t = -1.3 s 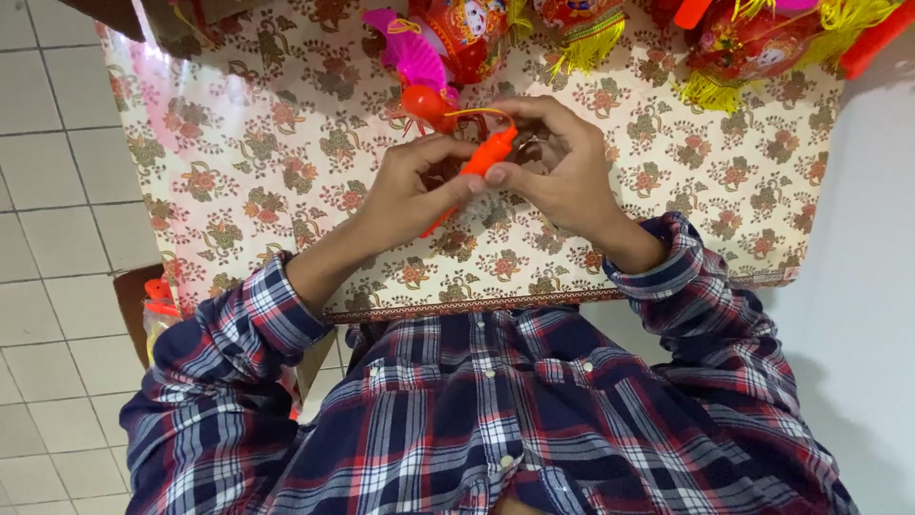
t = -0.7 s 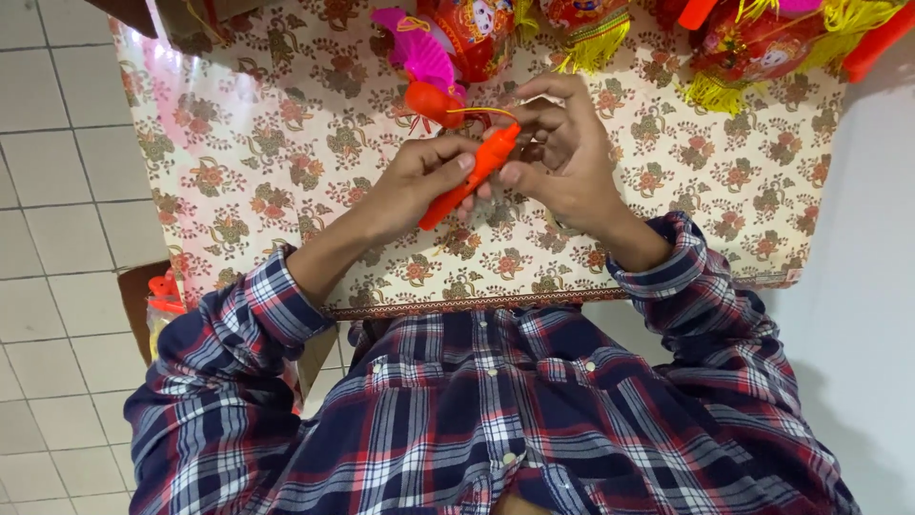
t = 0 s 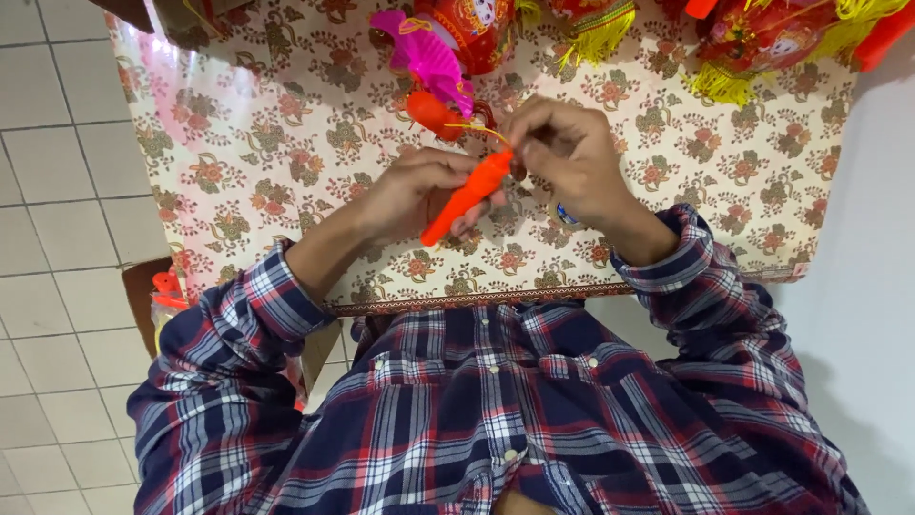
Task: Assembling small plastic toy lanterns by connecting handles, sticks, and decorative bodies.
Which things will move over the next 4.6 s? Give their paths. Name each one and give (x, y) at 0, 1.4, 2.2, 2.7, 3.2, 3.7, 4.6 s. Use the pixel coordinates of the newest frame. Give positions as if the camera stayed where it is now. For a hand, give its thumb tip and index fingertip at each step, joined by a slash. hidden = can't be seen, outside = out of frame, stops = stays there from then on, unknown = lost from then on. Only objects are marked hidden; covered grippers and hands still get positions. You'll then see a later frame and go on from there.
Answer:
orange handle tube: (453, 212) (493, 219) (498, 231) (496, 243) (496, 225) (498, 228) (494, 220)
orange handle cap: (495, 166) (500, 156) (498, 156) (503, 131) (502, 159) stops
blue and white battery: hidden hidden hidden (572, 216) (583, 199) (583, 144) hidden
left hand: (471, 180)/(501, 200) (492, 215)/(520, 183) (509, 223)/(526, 204) (502, 238)/(513, 212) (503, 211)/(519, 182) (505, 220)/(518, 193) (504, 208)/(521, 179)
right hand: (517, 145)/(512, 149) (497, 181)/(492, 153) (500, 162)/(486, 158) (501, 142)/(498, 110) (579, 201)/(571, 166) (594, 132)/(595, 110) (583, 166)/(578, 152)

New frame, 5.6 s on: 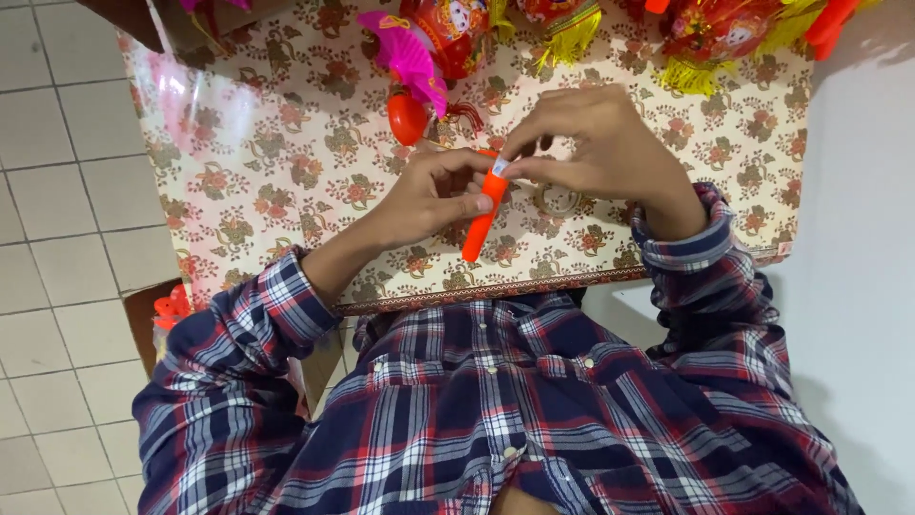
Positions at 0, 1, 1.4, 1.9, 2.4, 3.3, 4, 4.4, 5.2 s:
orange handle tube: (483, 217) (483, 217) (482, 209) (481, 212) (475, 205) (453, 198) (457, 189) (454, 180) (471, 190)
orange handle cap: (488, 152) (498, 126) (490, 137) (484, 142) (477, 140) (476, 135) (489, 123) (493, 118) (502, 115)
left hand: (495, 202)/(509, 175) (493, 197)/(502, 196) (480, 177)/(502, 165) (487, 187)/(497, 179) (491, 189)/(480, 175) (490, 173)/(480, 158) (485, 163)/(490, 143) (463, 153)/(485, 156) (483, 179)/(497, 151)
right hand: (506, 178)/(505, 160) (496, 125)/(481, 123) (493, 134)/(471, 126) (483, 142)/(464, 132) (472, 148)/(464, 138) (471, 147)/(481, 126) (480, 131)/(483, 124) (494, 123)/(490, 122) (493, 117)/(505, 115)

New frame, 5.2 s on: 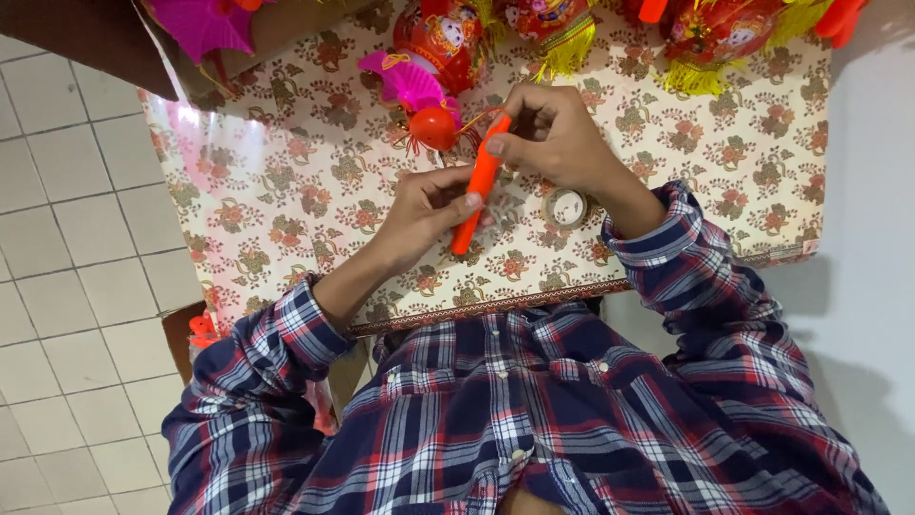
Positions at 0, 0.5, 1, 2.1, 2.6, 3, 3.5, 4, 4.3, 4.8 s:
orange handle tube: (470, 213) (463, 197) (447, 218) (452, 214) (449, 212) (449, 219) stops
orange handle cap: (495, 140) (488, 149) (482, 150) (487, 148) (484, 150) (483, 153) (484, 146) (485, 150) stops
left hand: (481, 202)/(495, 172) (490, 214)/(490, 199) (459, 181)/(478, 184) (472, 184)/(484, 187) (455, 176)/(489, 193) (483, 196)/(467, 181) (453, 168)/(486, 190) (471, 187)/(476, 178) (460, 170)/(478, 177) (457, 170)/(482, 188)
right hand: (486, 142)/(499, 137) (478, 155)/(493, 155) (472, 155)/(480, 147) (477, 146)/(508, 148) (474, 153)/(503, 152) (470, 152)/(503, 156) (482, 156)/(480, 149) (478, 160)/(501, 154) (474, 161)/(485, 151) (477, 172)/(468, 170)

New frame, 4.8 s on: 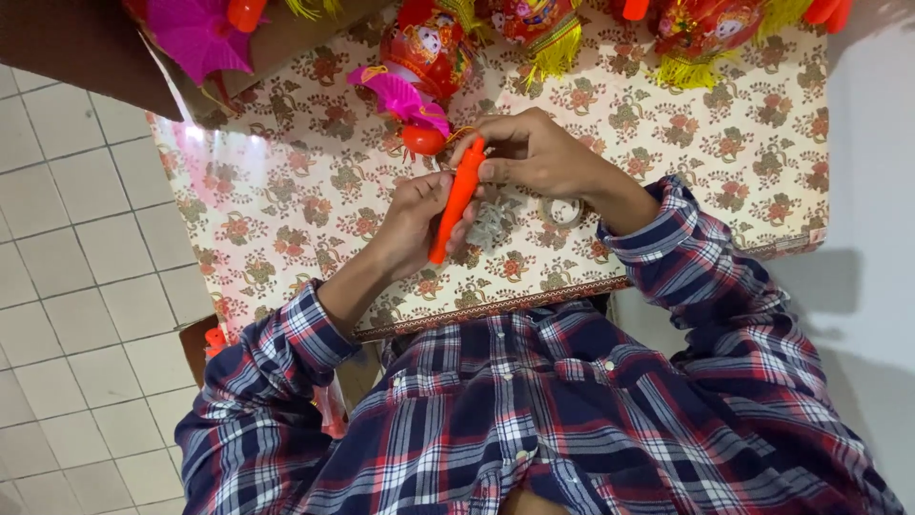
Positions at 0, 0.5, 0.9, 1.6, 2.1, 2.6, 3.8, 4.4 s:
orange handle tube: (450, 222) (456, 222) (450, 214) (452, 202) (439, 203) (446, 192) (453, 199) (447, 189)
orange handle cap: (472, 157) (471, 156) (475, 147) stops
left hand: (449, 174)/(476, 190) (466, 188)/(464, 181) (445, 171)/(478, 191) (464, 183)/(470, 173) (451, 172)/(462, 178) (449, 166)/(462, 182) (479, 207)/(448, 190) (473, 203)/(443, 186)
right hand: (466, 174)/(459, 173) (460, 175)/(484, 165) (461, 157)/(487, 154) (462, 149)/(492, 153) (455, 152)/(482, 154) (465, 154)/(487, 156) (474, 148)/(490, 145) (466, 159)/(480, 150)

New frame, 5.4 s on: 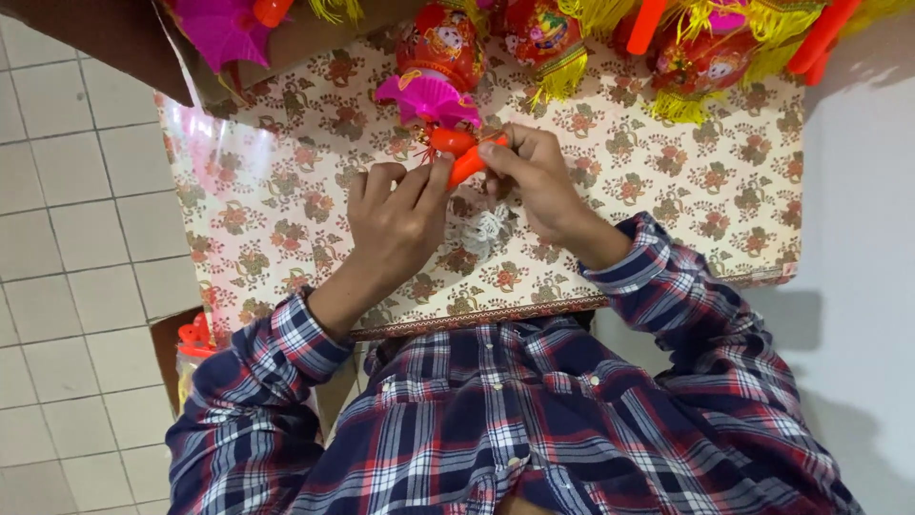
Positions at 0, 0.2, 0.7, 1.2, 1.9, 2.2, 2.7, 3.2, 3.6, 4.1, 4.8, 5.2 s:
orange handle tube: (446, 180) (446, 177) (404, 175) (363, 184) (349, 163) (341, 166) (345, 168) (354, 176) (422, 205) (507, 152) (523, 168) (505, 162)
orange handle cap: (489, 149) (486, 148) (418, 115) (344, 107) (347, 101) (341, 109) (343, 105) (350, 108) (391, 147) (442, 153) (466, 167) (457, 161)
red lantern with pink top: (436, 60) (436, 60) (439, 54) (421, 92) (425, 118) (423, 120) (420, 119) (420, 118) (423, 102) (427, 83) stops
left hand: (447, 178)/(447, 157) (454, 181)/(449, 158) (402, 168)/(417, 152) (346, 161)/(368, 125) (343, 153)/(368, 138) (337, 150)/(367, 155) (339, 159)/(369, 155) (351, 172)/(377, 158) (434, 200)/(421, 158) (475, 209)/(452, 211) (480, 181)/(470, 149) (489, 171)/(470, 141)
right hand: (478, 144)/(496, 169) (482, 128)/(496, 163) (504, 112)/(506, 57) (477, 113)/(483, 52) (442, 165)/(471, 103) (440, 162)/(467, 97) (441, 165)/(468, 100) (445, 157)/(467, 97) (467, 153)/(467, 157) (508, 157)/(495, 141) (515, 163)/(512, 165) (506, 165)/(506, 146)

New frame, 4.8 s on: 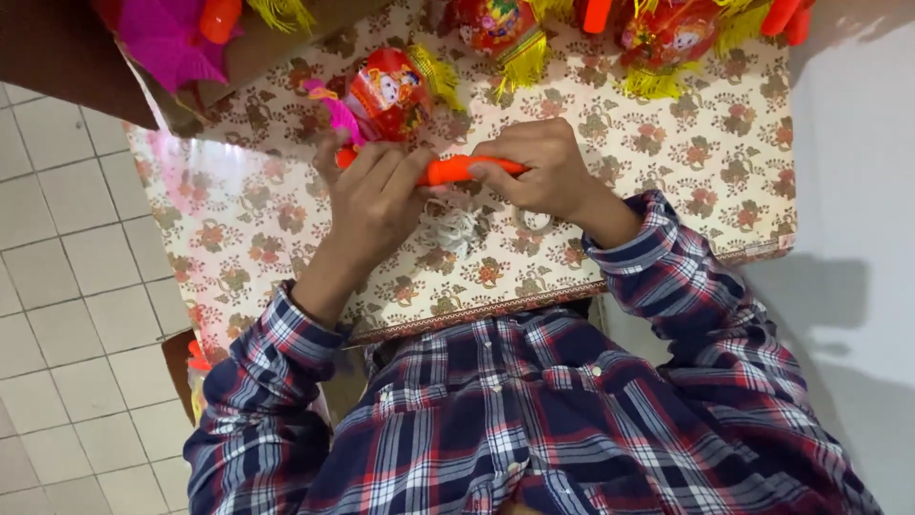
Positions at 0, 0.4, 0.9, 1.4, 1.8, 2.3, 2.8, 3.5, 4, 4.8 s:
orange handle tube: (483, 169) (459, 166) (461, 161) (460, 158) (459, 149) (456, 142) (448, 159) (452, 160) (476, 150) (452, 235)
orange handle cap: (426, 173) (408, 171) (403, 171) (404, 170) (400, 161) (398, 156) hidden hidden (397, 162) hidden
blue and white battery: hidden hidden hidden hidden hidden hidden hidden hidden (443, 132) (463, 210)
left hand: (441, 186)/(429, 154) (440, 178)/(420, 148) (435, 173)/(423, 144) (431, 175)/(422, 144) (427, 170)/(408, 139) (422, 164)/(408, 129) (430, 173)/(422, 144) (438, 172)/(428, 147) (412, 165)/(412, 147) (467, 231)/(459, 206)
right hand: (471, 166)/(472, 167) (462, 169)/(462, 149) (475, 153)/(470, 151) (485, 136)/(465, 143) (466, 155)/(465, 130) (463, 146)/(459, 122) (457, 168)/(445, 145) (455, 162)/(450, 148) (459, 164)/(473, 130) (462, 218)/(443, 190)

